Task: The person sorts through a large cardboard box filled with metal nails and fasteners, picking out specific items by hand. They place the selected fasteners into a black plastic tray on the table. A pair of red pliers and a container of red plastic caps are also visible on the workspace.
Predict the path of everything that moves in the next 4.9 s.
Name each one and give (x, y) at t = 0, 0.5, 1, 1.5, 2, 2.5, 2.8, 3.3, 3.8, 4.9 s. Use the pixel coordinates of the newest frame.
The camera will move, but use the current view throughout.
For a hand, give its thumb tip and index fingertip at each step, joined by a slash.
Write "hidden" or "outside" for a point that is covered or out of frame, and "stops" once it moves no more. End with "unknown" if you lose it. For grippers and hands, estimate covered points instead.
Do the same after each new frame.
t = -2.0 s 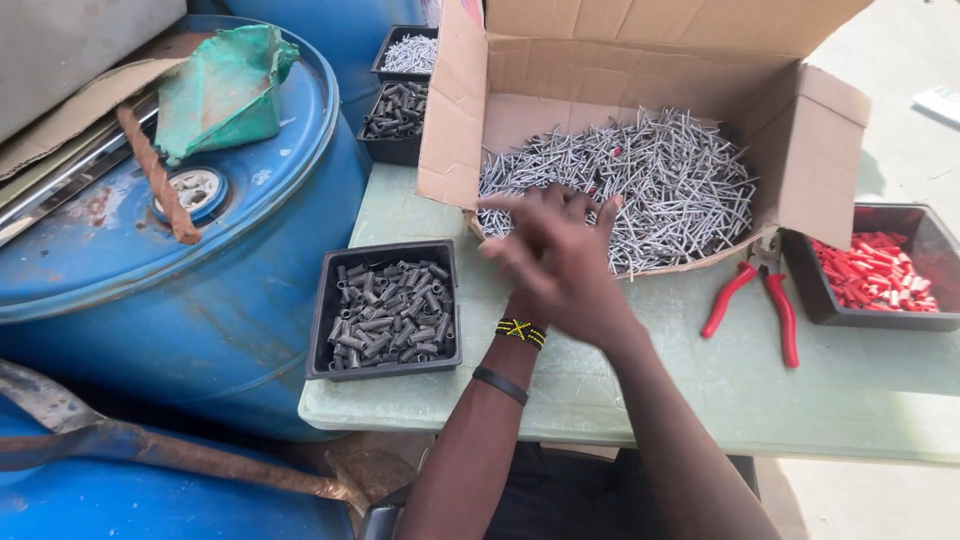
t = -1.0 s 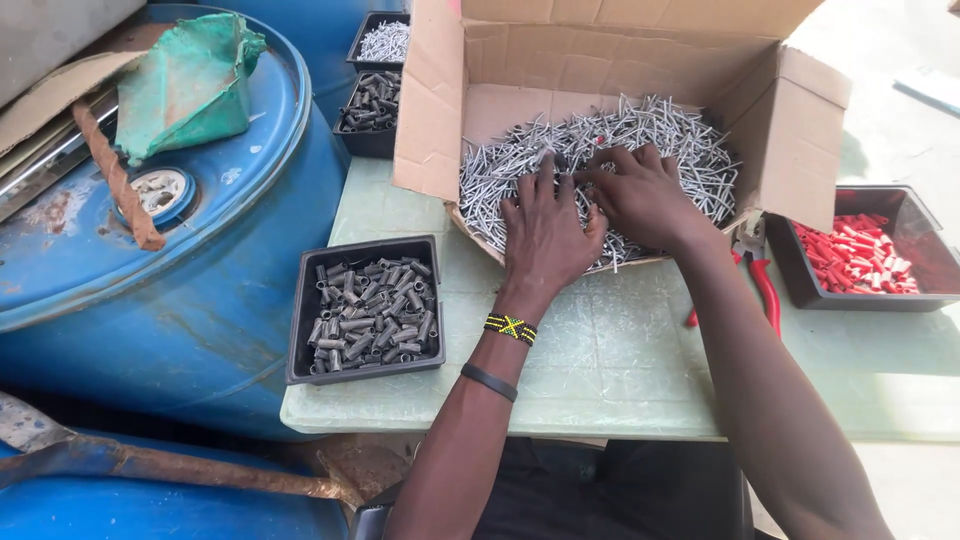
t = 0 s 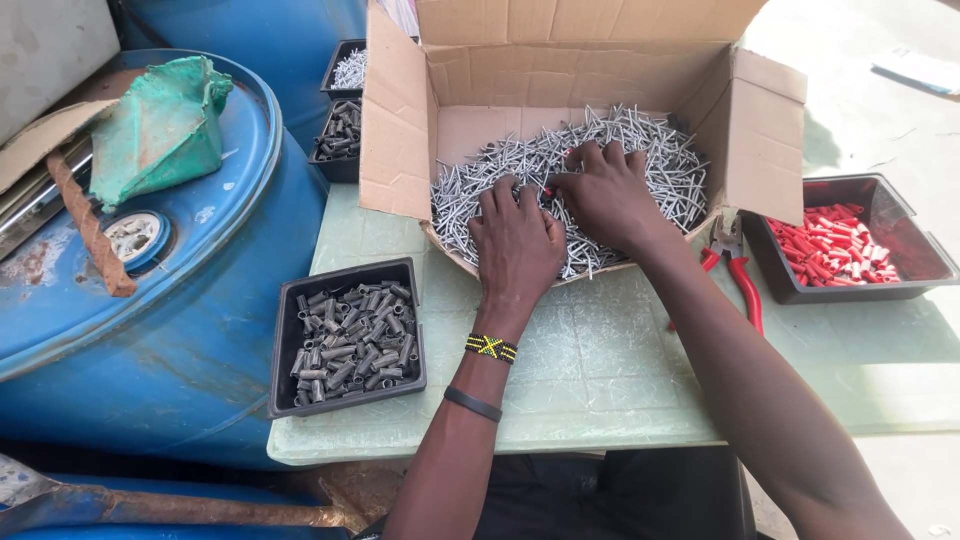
left hand: (544, 223)/(533, 195) (547, 223)/(535, 195) (524, 217)/(531, 188) (531, 223)/(535, 199) (533, 227)/(541, 207) (536, 224)/(544, 207) (532, 228)/(539, 206) stops
right hand: (562, 193)/(558, 194) (557, 198)/(555, 202) (552, 185)/(555, 195) (547, 208)/(548, 202) (596, 148)/(601, 148) outside/(947, 155) (618, 192)/(601, 193) (565, 203)/(553, 180) (573, 196)/(553, 189) (556, 182)/(569, 183)

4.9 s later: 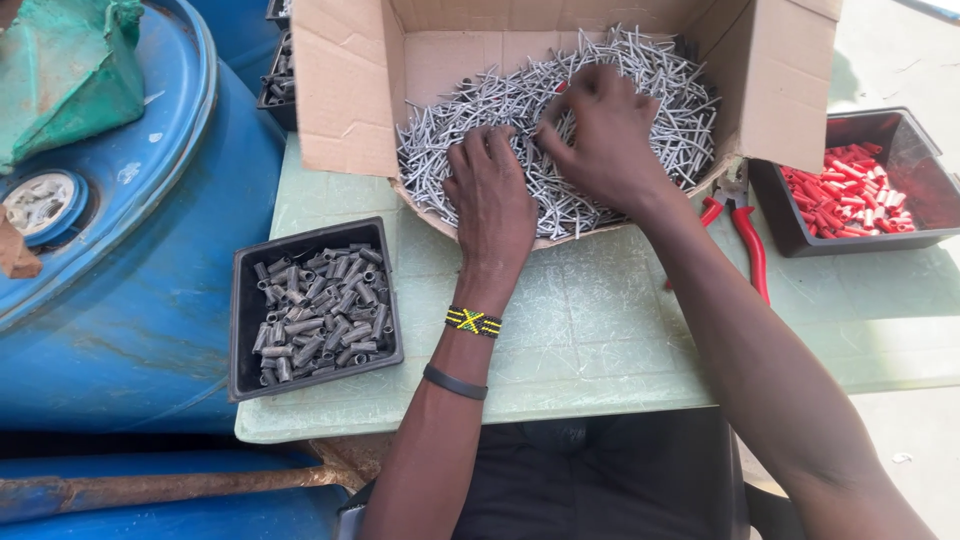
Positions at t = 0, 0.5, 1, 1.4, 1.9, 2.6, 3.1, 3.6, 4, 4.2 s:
short dark gray plastic tube: hidden hidden hidden hidden (517, 132) (522, 102) (522, 64) hidden hidden hidden
left hand: (509, 183)/(512, 134) (528, 158)/(527, 146) (507, 163)/(499, 126) (498, 169)/(499, 132) (506, 188)/(508, 140) (494, 171)/(462, 101) (506, 168)/(481, 116) (513, 182)/(520, 158) (511, 181)/(511, 149) (508, 171)/(511, 158)
right hand: (538, 122)/(553, 124) (377, 277)/(363, 237) (478, 104)/(450, 117) (530, 139)/(521, 144) (522, 137)/(521, 128) (518, 111)/(517, 108) (520, 77)/(528, 66) (353, 289)/(342, 278) (439, 186)/(395, 184) (553, 122)/(535, 122)

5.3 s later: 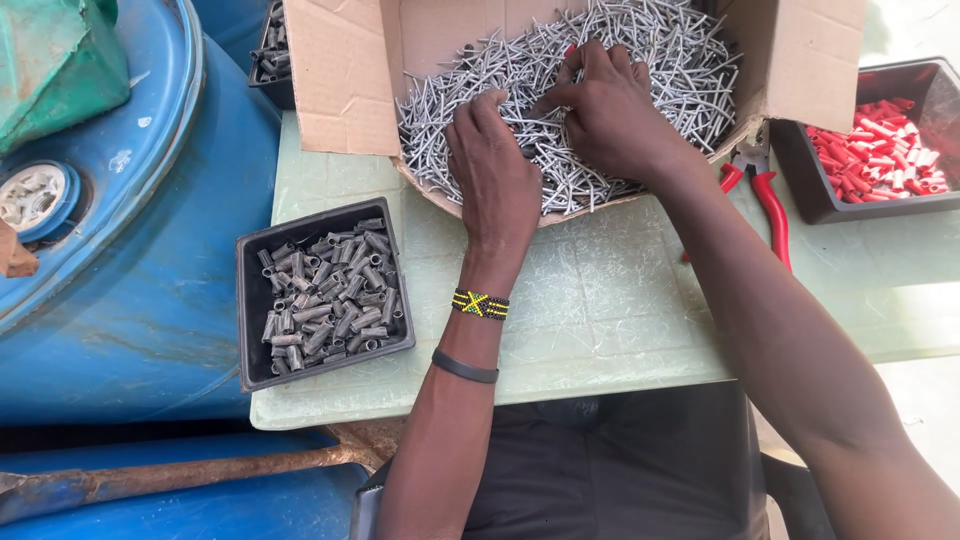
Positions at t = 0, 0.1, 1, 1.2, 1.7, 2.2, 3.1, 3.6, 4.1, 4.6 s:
left hand: (504, 161)/(503, 101) (505, 161)/(505, 101) (505, 157)/(505, 99) (505, 158)/(503, 99) (503, 160)/(505, 99) (505, 158)/(501, 94) (520, 147)/(528, 131) (472, 136)/(466, 122) (505, 127)/(491, 90) (483, 153)/(491, 98)
right hand: (573, 113)/(531, 112) (568, 112)/(533, 111) (544, 96)/(544, 105) (530, 112)/(539, 112) (530, 109)/(543, 122) (535, 95)/(549, 99) (452, 183)/(447, 173) (385, 199)/(370, 194) (530, 119)/(524, 90) (553, 111)/(534, 120)

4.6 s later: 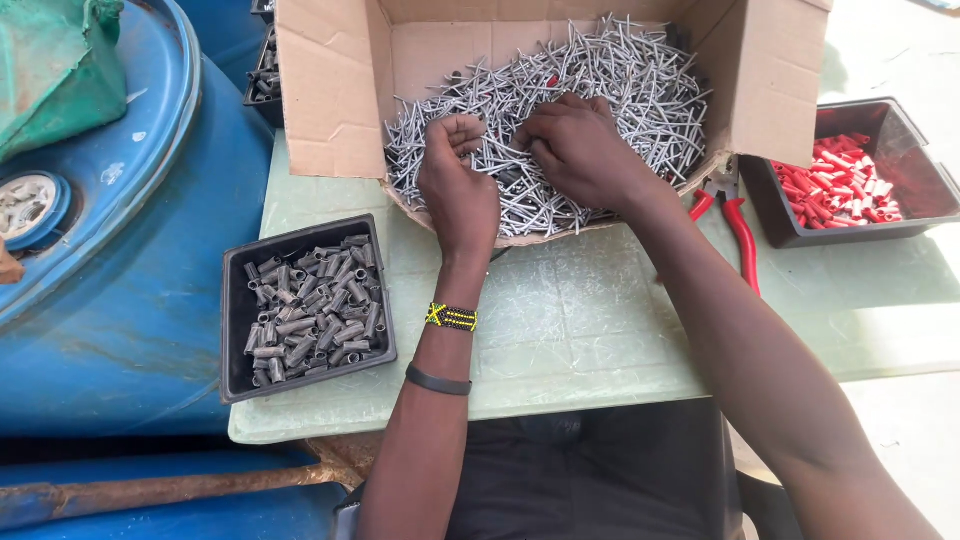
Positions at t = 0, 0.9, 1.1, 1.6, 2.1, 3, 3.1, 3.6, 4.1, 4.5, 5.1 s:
short dark gray plastic tube: hidden (513, 154) (520, 142) (548, 89) (547, 86) (536, 95) (533, 102) (486, 139) hidden hidden hidden
left hand: (467, 177)/(475, 126) (470, 177)/(487, 138) (472, 170)/(501, 157) (508, 172)/(511, 178) (505, 178)/(523, 172) (502, 146)/(490, 141) (503, 145)/(491, 142) (514, 156)/(498, 155) (513, 168)/(493, 162) (506, 145)/(500, 133) (503, 136)/(501, 133)
right hand: (534, 139)/(517, 147) (505, 175)/(513, 165) (520, 150)/(519, 146) (543, 98)/(537, 78) (540, 94)/(533, 80) (542, 101)/(522, 86) (537, 108)/(520, 89) (481, 151)/(470, 140) (372, 222)/(351, 224) (530, 97)/(502, 93) (517, 146)/(501, 121)

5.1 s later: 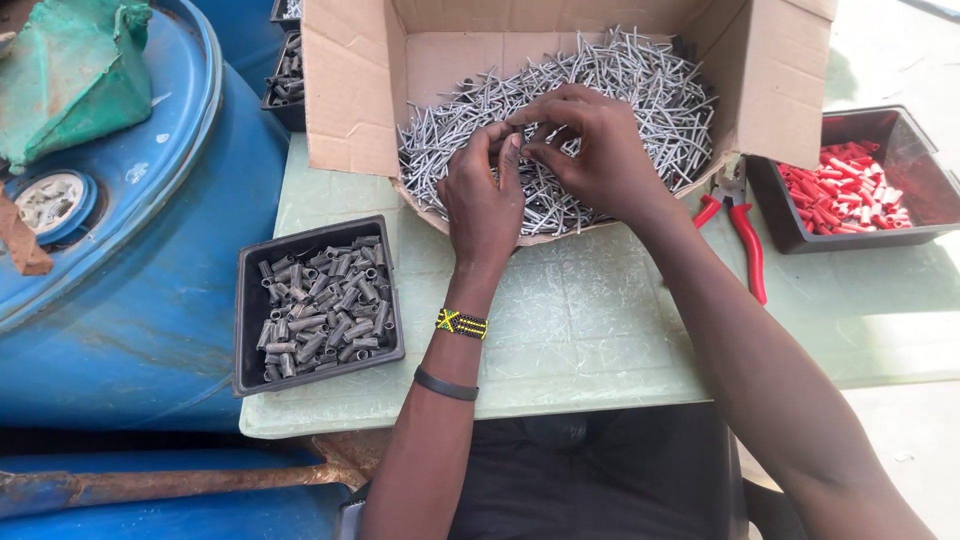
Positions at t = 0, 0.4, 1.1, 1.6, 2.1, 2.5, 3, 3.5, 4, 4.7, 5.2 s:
small red plastic cap: hidden hidden hidden hidden hidden hidden hidden hidden (517, 137) (519, 147) (534, 185)
left hand: (513, 138)/(511, 136) (521, 140)/(511, 137) (521, 129)/(524, 146) (515, 134)/(527, 148) (516, 134)/(525, 150) (503, 133)/(511, 165) (510, 135)/(521, 152) (515, 146)/(518, 161) (521, 147)/(521, 156) (513, 155)/(518, 166) (511, 144)/(513, 150)

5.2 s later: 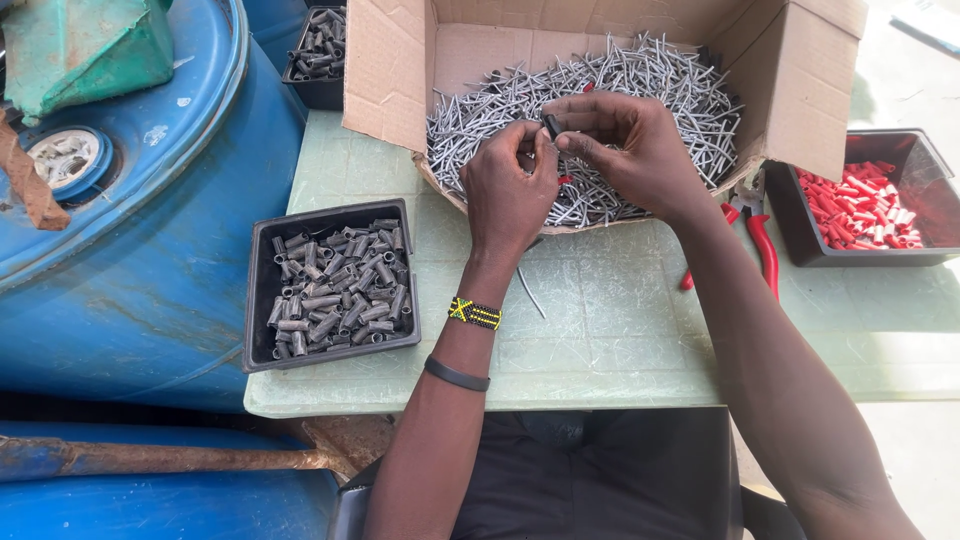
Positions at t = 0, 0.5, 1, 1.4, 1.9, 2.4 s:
short dark gray plastic tube: (550, 126) (600, 85) (454, 242) hidden hidden hidden
left hand: (545, 137)/(546, 143) (571, 171)/(575, 177) (566, 177)/(565, 179) (581, 166)/(575, 169) (555, 142)/(551, 137) (517, 140)/(533, 128)
right hand: (555, 146)/(547, 111) (582, 97)/(617, 77) (455, 248)/(449, 220) (397, 234)/(386, 214) (571, 164)/(558, 147) (553, 194)/(555, 177)

